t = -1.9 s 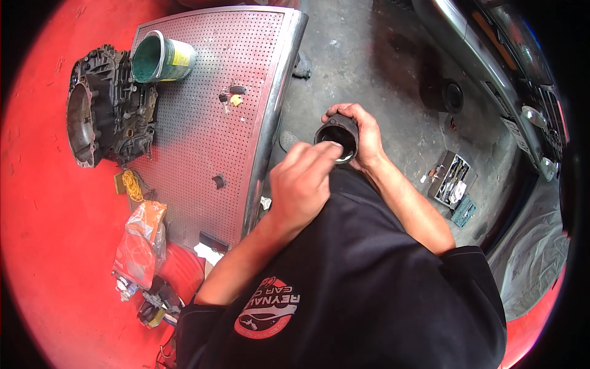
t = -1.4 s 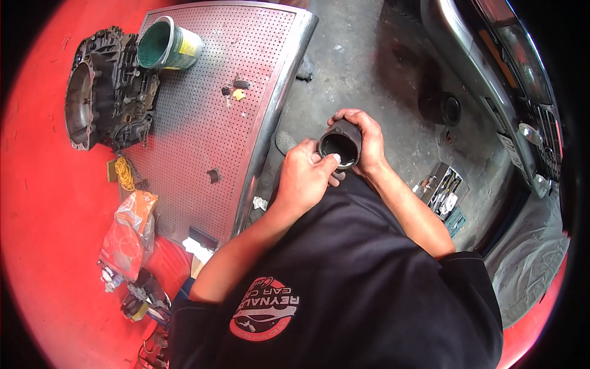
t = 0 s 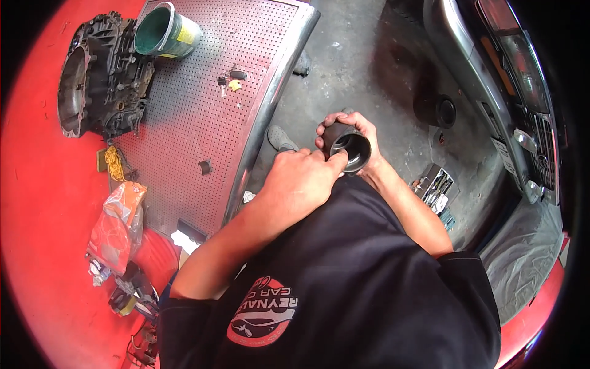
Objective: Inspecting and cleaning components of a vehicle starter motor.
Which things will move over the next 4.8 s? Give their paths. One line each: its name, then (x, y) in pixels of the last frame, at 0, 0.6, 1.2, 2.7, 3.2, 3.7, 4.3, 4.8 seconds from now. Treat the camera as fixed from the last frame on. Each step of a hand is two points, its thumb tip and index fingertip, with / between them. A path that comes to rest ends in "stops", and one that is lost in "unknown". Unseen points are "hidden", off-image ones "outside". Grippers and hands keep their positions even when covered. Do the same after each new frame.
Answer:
dark cylindrical starter motor housing: (347, 148) (345, 146) (387, 129) (363, 90) (361, 87) (375, 92) (371, 97) (383, 95)
left hand: (333, 174)/(334, 155) (330, 175)/(340, 140) (385, 145)/(388, 128) (364, 106)/(359, 85) (364, 105)/(368, 87) (352, 95)/(369, 53) (368, 120)/(384, 80) (383, 130)/(398, 99)
right hand: (344, 115)/(328, 121) (354, 116)/(338, 118) (386, 100)/(367, 103) (366, 65)/(347, 65) (361, 67)/(343, 69) (381, 66)/(363, 65) (380, 69)/(362, 70) (385, 69)/(367, 67)

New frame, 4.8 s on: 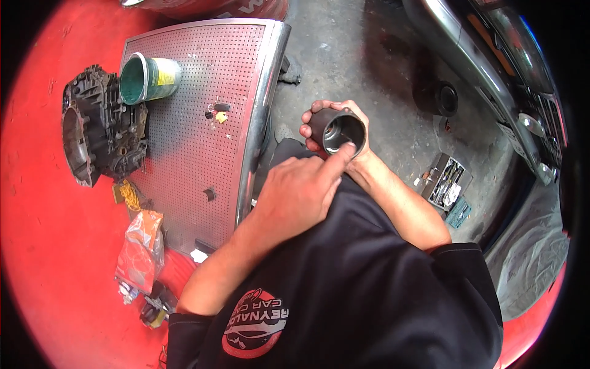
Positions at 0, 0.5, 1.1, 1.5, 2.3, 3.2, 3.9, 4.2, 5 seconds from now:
dark cylindrical starter motor housing: (338, 133) (296, 177) (293, 172) (311, 158) (354, 116) (262, 126) (269, 140) (275, 141) (281, 147)
left hand: (332, 181)/(343, 147) (275, 191)/(275, 156) (258, 198)/(256, 162) (299, 179)/(297, 151) (317, 146)/(304, 96) (249, 141)/(246, 117) (266, 146)/(261, 134) (266, 144)/(264, 134) (247, 175)/(251, 146)
right hand: (339, 102)/(316, 107) (318, 148)/(295, 145) (317, 152)/(303, 150) (335, 138)/(321, 135) (359, 87)/(342, 85) (283, 102)/(262, 107) (288, 115)/(271, 116) (293, 119)/(278, 119) (292, 125)/(278, 127)

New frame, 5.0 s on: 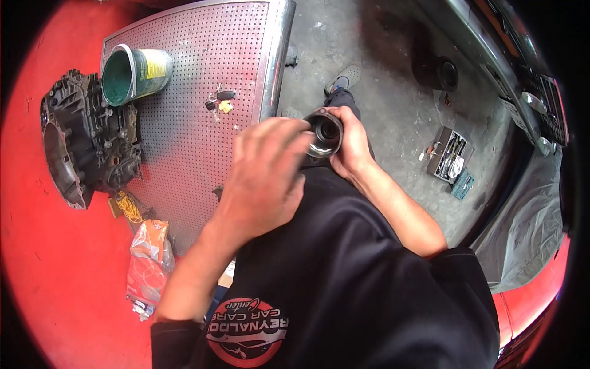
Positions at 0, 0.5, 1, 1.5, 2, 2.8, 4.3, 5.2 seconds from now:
dark cylindrical starter motor housing: (322, 135) (316, 141) (319, 140) (321, 135) (316, 132) (328, 163) (321, 147) (311, 152)
left hand: (296, 172)/(307, 135) (309, 164)/(319, 152) (324, 167)/(319, 159) (328, 162)/(326, 148) (324, 157)/(321, 149) (328, 166)/(332, 125) (320, 160)/(316, 123) (313, 161)/(312, 127)
right hand: (332, 108)/(316, 111) (328, 117)/(311, 121) (331, 117)/(314, 122) (328, 111)/(311, 117) (326, 110)/(310, 114) (328, 120)/(316, 128) (283, 169)/(316, 163) (283, 185)/(298, 170)

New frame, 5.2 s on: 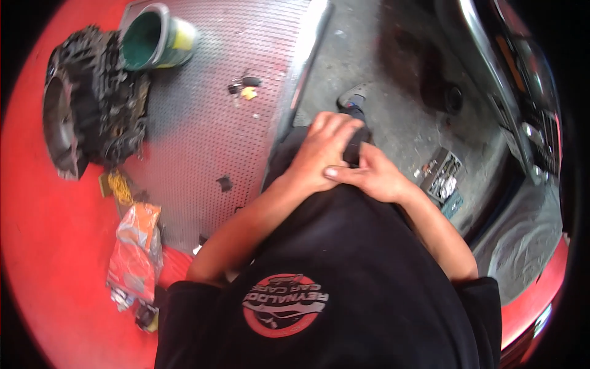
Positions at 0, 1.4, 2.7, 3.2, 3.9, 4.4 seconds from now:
dark cylindrical starter motor housing: (354, 146) (334, 149) (349, 166) (358, 166) (351, 145) (348, 140)
left hand: (351, 156)/(357, 122) (345, 190)/(349, 118) (347, 176)/(366, 131) (346, 171)/(370, 133) (323, 164)/(337, 93) (338, 160)/(347, 150)
right hand: (327, 173)/(337, 162) (361, 115)/(330, 127) (358, 123)/(338, 130) (363, 122)/(348, 129) (368, 110)/(345, 119) (355, 114)/(343, 121)

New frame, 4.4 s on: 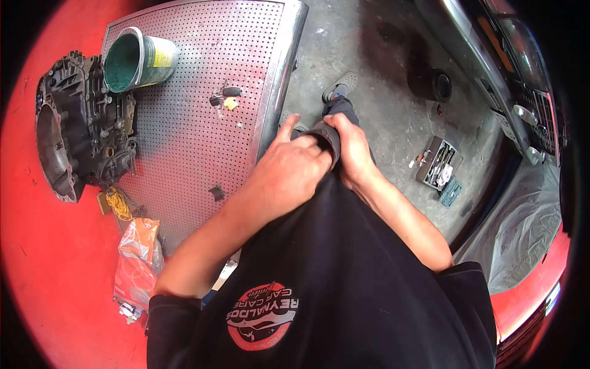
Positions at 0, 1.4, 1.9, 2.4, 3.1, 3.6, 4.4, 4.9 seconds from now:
dark cylindrical starter motor housing: (322, 145) (315, 138) (313, 135) (315, 134) (366, 119) (340, 149) (330, 161) (326, 162)
curved dark magnet segment: hidden hidden hidden hidden (243, 140) (296, 140) hidden hidden
left hand: (312, 166)/(321, 155) (306, 167)/(308, 155) (310, 158)/(313, 152) (314, 159)/(315, 152) (249, 147)/(245, 134) (285, 146)/(285, 130) (267, 188)/(280, 168) (312, 198)/(320, 182)
right hand: (328, 117)/(317, 125) (313, 112)/(305, 127) (314, 110)/(302, 126) (307, 114)/(299, 130) (364, 102)/(338, 114) (324, 120)/(295, 136) (323, 125)/(305, 135) (321, 125)/(308, 139)

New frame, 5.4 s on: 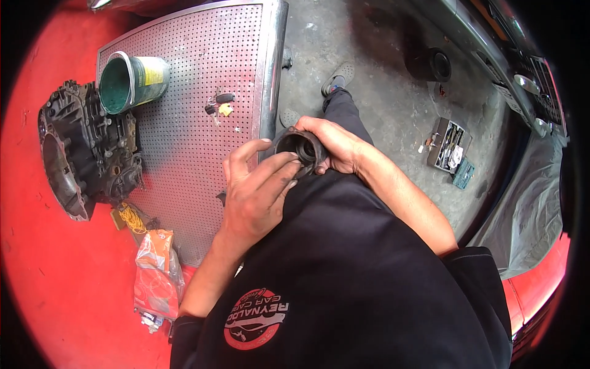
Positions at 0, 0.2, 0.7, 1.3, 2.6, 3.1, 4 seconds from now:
dark cylindrical starter motor housing: (298, 153) (298, 154) (301, 161) (301, 160) (301, 152) (301, 150) (302, 141)
left hand: (288, 182)/(297, 166) (263, 181)/(263, 159) (294, 197)/(293, 171) (306, 186)/(304, 167) (295, 158)/(292, 166) (295, 151)/(287, 160) (303, 164)/(306, 153)
right hand: (297, 125)/(289, 144) (297, 127)/(289, 147) (300, 127)/(291, 142) (301, 127)/(292, 140) (300, 117)/(288, 130) (296, 117)/(288, 128) (299, 116)/(293, 129)

